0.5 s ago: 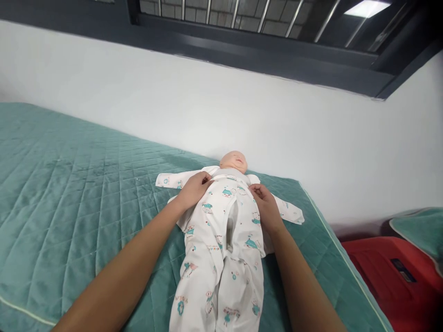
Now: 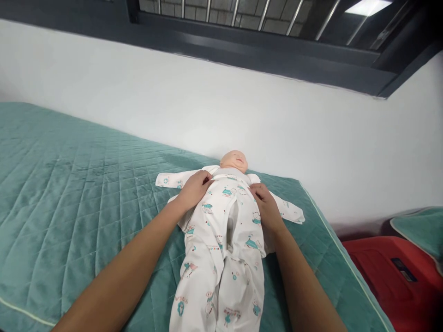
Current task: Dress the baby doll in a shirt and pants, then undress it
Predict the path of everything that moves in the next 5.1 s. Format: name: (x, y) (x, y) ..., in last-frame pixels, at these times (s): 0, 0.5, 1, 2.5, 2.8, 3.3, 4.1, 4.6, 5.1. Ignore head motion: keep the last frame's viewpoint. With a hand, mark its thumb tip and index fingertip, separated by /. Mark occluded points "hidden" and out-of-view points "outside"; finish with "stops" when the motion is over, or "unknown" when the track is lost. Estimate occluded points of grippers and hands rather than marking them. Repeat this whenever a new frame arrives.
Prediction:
left hand: (214, 180)/(212, 183) (215, 179)/(214, 181) (216, 172)/(214, 176) (197, 177)/(201, 171) (194, 173)/(192, 171) (189, 167)/(188, 169) (192, 170)/(188, 178) (181, 178)/(173, 181) (201, 184)/(206, 184)
right hand: (248, 189)/(249, 198) (249, 189)/(249, 192) (248, 180)/(244, 185) (279, 203)/(273, 192) (279, 197)/(279, 203) (277, 194)/(271, 204) (279, 200)/(278, 207) (273, 195)/(270, 192) (255, 206)/(251, 203)

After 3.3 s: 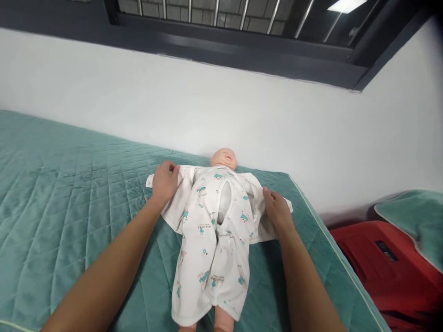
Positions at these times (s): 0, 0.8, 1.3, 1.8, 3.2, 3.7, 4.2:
left hand: (178, 166)/(178, 169) (181, 169)/(178, 178) (172, 177)/(164, 181) (190, 183)/(196, 183) unknown
right hand: (265, 187)/(261, 198) (268, 193)/(267, 200) (260, 188)/(258, 186) (244, 200)/(241, 198) (241, 199)/(236, 190) (239, 199)/(235, 189) (238, 198)/(236, 189)

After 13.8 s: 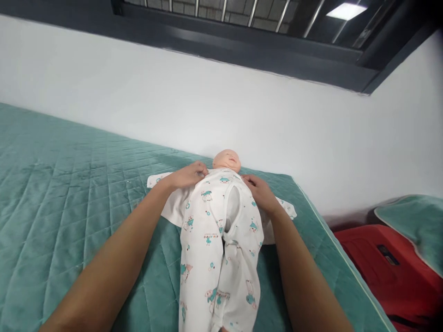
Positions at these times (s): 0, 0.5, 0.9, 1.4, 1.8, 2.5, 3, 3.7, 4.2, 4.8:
white printed baby pants: (221, 244) (222, 242) (220, 243) (220, 244) (219, 242) (217, 236) (219, 243) (219, 251) (217, 265) (223, 279)
left hand: (209, 177)/(210, 179) (206, 166)/(204, 171) (206, 170)/(208, 168) (206, 178)/(215, 167) (200, 182)/(207, 171) outside outside outside outside outside
right hand: (243, 178)/(240, 183) (243, 174)/(246, 183) (243, 176)/(240, 173) (242, 178)/(233, 173) (248, 185)/(241, 177) outside outside outside outside outside

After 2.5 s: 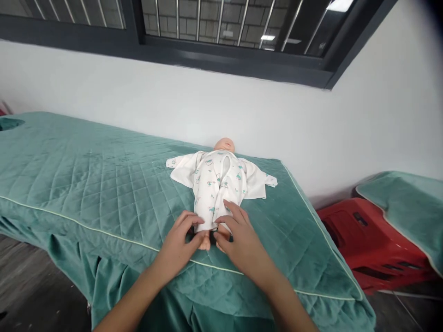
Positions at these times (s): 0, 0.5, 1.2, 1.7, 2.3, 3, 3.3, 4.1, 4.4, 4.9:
white printed baby pants: (217, 189) (218, 187) (217, 187) (216, 191) (219, 191) (222, 189) (224, 194) (220, 198) stops
left hand: (203, 231)/(206, 224) (204, 220)/(209, 225) (194, 223)/(200, 225) (186, 239)/(192, 237) (215, 241)/(221, 235) (223, 221)/(226, 222) (221, 236)/(226, 239) (210, 248)/(210, 247) (205, 250)/(212, 240) (202, 254)/(215, 247)
right hand: (219, 232)/(215, 226) (218, 232)/(211, 226) (214, 229)/(210, 225) (213, 242)/(205, 239) (233, 243)/(232, 230) (243, 236)/(237, 237) (247, 245)/(243, 247) (228, 254)/(227, 240) (229, 253)/(223, 253) (230, 255)/(226, 250)

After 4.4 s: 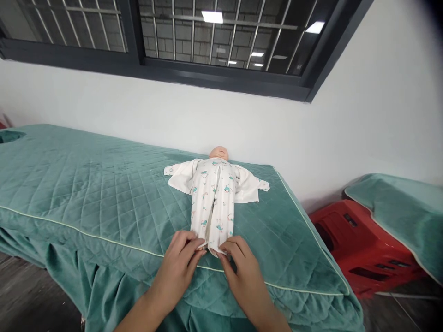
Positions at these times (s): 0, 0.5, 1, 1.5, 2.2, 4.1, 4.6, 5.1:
left hand: (201, 250)/(208, 241) (199, 255)/(210, 247) (192, 226)/(195, 217) (196, 248)/(205, 230) (192, 246)/(199, 237) (203, 189)/(207, 185) (206, 198)/(210, 188) (205, 197)/(208, 188)
right hand: (223, 252)/(218, 253) (224, 254)/(221, 250) (239, 210)/(233, 202) (233, 206)/(229, 194) (235, 207)/(230, 198) (233, 202)/(227, 199) stops

